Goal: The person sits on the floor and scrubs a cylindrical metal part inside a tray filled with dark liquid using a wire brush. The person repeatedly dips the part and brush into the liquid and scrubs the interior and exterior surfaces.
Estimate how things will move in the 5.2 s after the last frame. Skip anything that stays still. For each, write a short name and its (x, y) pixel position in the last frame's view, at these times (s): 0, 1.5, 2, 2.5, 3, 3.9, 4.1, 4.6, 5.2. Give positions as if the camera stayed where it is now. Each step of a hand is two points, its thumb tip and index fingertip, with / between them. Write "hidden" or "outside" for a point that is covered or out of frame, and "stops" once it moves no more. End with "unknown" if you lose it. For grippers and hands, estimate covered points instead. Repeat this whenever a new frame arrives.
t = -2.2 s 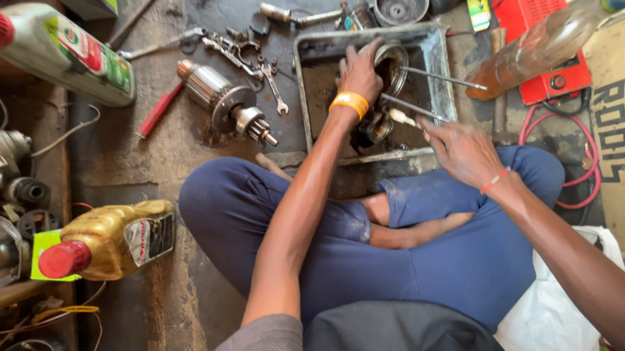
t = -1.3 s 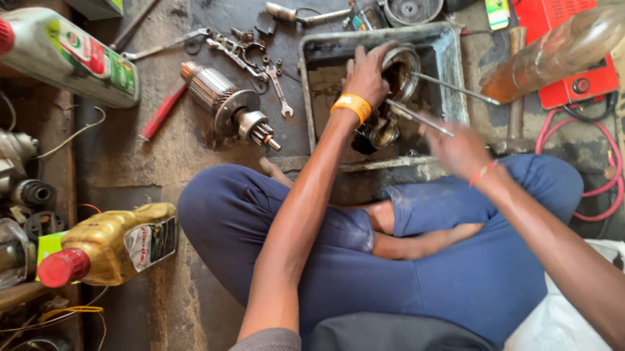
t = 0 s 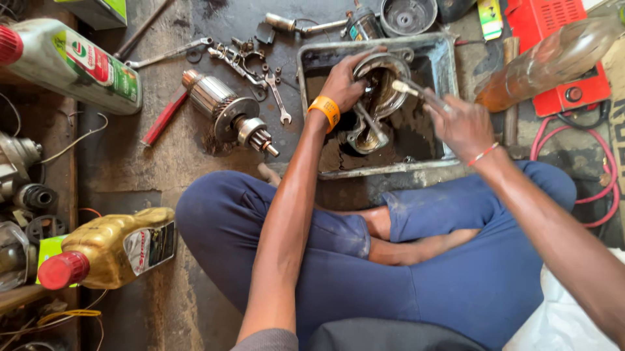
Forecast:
small toothbrush-like scrubbing brush: (418, 95) (414, 114) (406, 92) (390, 113) (408, 97) (402, 106) (404, 113) (400, 112) (406, 118)
right hand: (421, 119)/(423, 115) (434, 133)/(425, 113) (415, 118)/(400, 101) (418, 124)/(403, 104) (419, 124)/(412, 117) (415, 125)/(405, 114) (421, 130)/(407, 111) (421, 125)/(409, 106) (421, 124)/(414, 111)

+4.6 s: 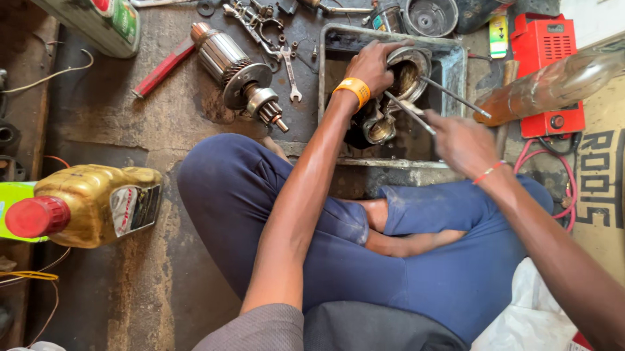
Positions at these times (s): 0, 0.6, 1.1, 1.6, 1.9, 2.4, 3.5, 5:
cylindrical metal motor housing with two long bolts: (398, 89) (402, 89) (401, 91) (398, 84) (396, 89) (399, 87) (391, 82) (386, 81)
small toothbrush-like scrubbing brush: (424, 116) (426, 123) (432, 111) (411, 113) (434, 111) (434, 93) (434, 110) (429, 138)
left hand: (384, 75)/(407, 43) (388, 74)/(412, 41) (387, 78)/(414, 48) (380, 70)/(396, 41) (382, 71)/(397, 40) (380, 74)/(399, 45) (378, 69)/(398, 42) (381, 131)/(342, 94)
right hand: (443, 132)/(434, 111) (441, 131)/(435, 118) (443, 132)/(433, 112) (433, 127)/(427, 107) (434, 127)/(424, 106) (433, 123)/(429, 106) (446, 134)/(446, 116) (435, 150)/(432, 139)

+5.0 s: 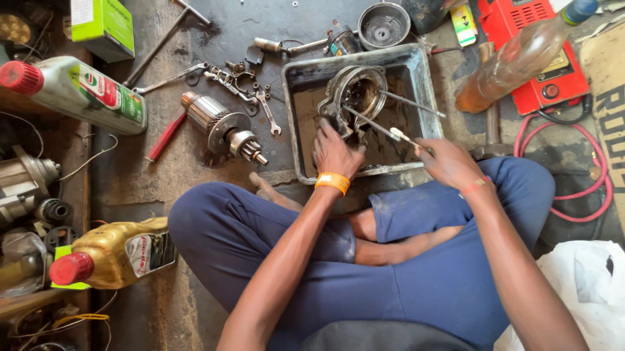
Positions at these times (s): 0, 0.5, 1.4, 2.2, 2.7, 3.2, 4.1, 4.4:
cylindrical metal motor housing with two long bolts: (356, 99) (374, 89) (370, 86) (359, 86) (353, 93) (352, 96) (356, 97) (359, 97)
small toothbrush-like scrubbing brush: (412, 142) (406, 138) (402, 115) (384, 113) (391, 135) (396, 137) (396, 105) (408, 113)
left hand: (364, 145)/(320, 120) (357, 119)/(337, 92) (362, 102)/(354, 82) (333, 80)/(330, 77) (326, 77)/(318, 78) (336, 77)/(313, 80) stops
right hand: (419, 153)/(417, 142) (411, 146)/(411, 137) (410, 136)/(401, 116) (395, 132)/(384, 109) (407, 149)/(401, 129) (408, 143)/(399, 136) (415, 130)/(398, 114) (423, 133)/(408, 116)

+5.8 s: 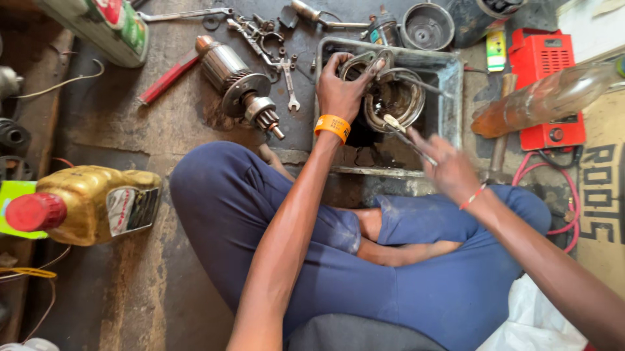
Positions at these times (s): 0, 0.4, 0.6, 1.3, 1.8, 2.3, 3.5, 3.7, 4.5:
cylindrical metal motor housing with two long bolts: (389, 94) (392, 98) (385, 101) (382, 100) (377, 98) (372, 92) (380, 94) (378, 93) (388, 100)
small toothbrush-like scrubbing brush: (405, 134) (425, 135) (405, 150) (395, 152) (396, 141) (398, 143) (416, 124) (411, 119) (442, 141)
left hand: (381, 64)/(357, 62) (398, 74)/(370, 61) (406, 83)/(379, 64) (399, 68)/(371, 52) (388, 56)/(360, 44) (386, 48)/(363, 36) (397, 49)/(367, 26) (402, 50)/(372, 25) (411, 49)/(381, 25)
right hand: (430, 144)/(419, 124) (437, 158)/(430, 136) (416, 169)/(405, 150) (423, 168)/(415, 154) (426, 148)/(410, 135) (421, 149)/(415, 141) (444, 137)/(418, 122) (438, 142)/(414, 119) (462, 159)/(444, 137)

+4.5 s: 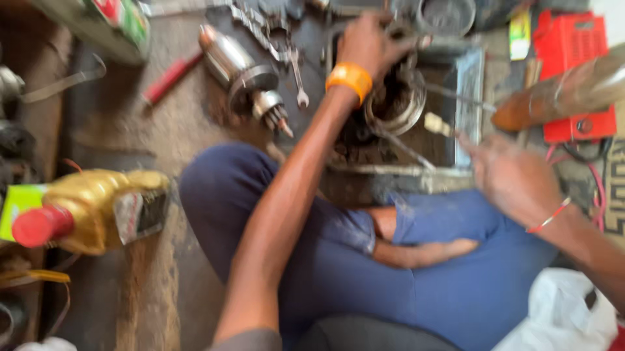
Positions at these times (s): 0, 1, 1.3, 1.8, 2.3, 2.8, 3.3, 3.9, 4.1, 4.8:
cylindrical metal motor housing with two long bolts: (394, 90) (393, 91) (391, 86) (385, 92) (382, 96) (379, 99) (390, 97) (385, 76) (380, 75) (379, 75)
small toothbrush-like scrubbing brush: (452, 134) (439, 117) (433, 114) (410, 122) (410, 131) (403, 131) (416, 139) (407, 137) (416, 132) (381, 107)
left hand: (421, 34)/(387, 8) (435, 49)/(409, 22) (431, 53)/(405, 25) (427, 65)/(405, 33) (420, 71)/(402, 33) (426, 70)/(406, 37) (428, 54)/(405, 27) (419, 34)/(395, 13) (412, 24)/(386, 9) (416, 31)/(392, 7)
right hand: (474, 153)/(455, 129) (456, 146)/(440, 123) (451, 145)/(434, 118) (441, 144)/(421, 124) (441, 150)/(417, 132) (429, 155)/(422, 141) (432, 157)/(425, 135) (414, 144)/(411, 133) (429, 149)/(420, 124) (392, 111)/(385, 102)

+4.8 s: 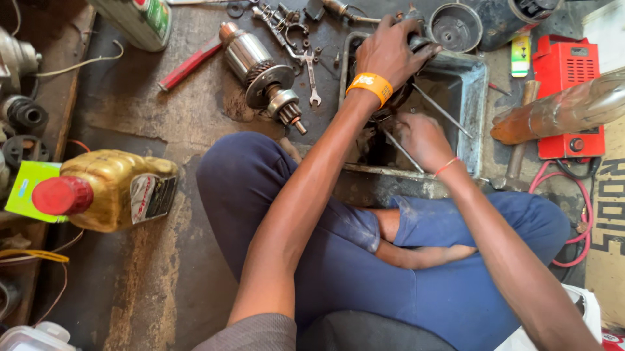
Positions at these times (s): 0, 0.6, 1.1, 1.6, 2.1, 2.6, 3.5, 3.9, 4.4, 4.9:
cylindrical metal motor housing with two long bolts: (398, 86) (397, 82) (399, 85) (414, 77) (414, 105) (405, 106) (398, 110) (407, 100) (410, 101) (413, 103)
small toothbrush-like scrubbing brush: (395, 117) (402, 132) (408, 118) (413, 132) (440, 142) (479, 111) (413, 128) (408, 132) (402, 138) (408, 142)
left hand: (438, 48)/(416, 23) (437, 51)/(417, 29) (425, 59)/(402, 1) (374, 108)/(406, 62) (403, 107)/(404, 62) (421, 90)/(390, 76) (423, 95)/(393, 74) (425, 85)/(393, 71) (425, 80)/(395, 70) (418, 79)/(396, 72)
right hand: (406, 121)/(400, 113) (400, 133)/(386, 125) (419, 133)/(416, 116) (423, 148)/(419, 133) (454, 170)/(446, 148) (525, 146)/(515, 128) (436, 139)/(421, 128) (417, 153)/(408, 135) (404, 161)/(407, 140) (409, 166)/(412, 144)

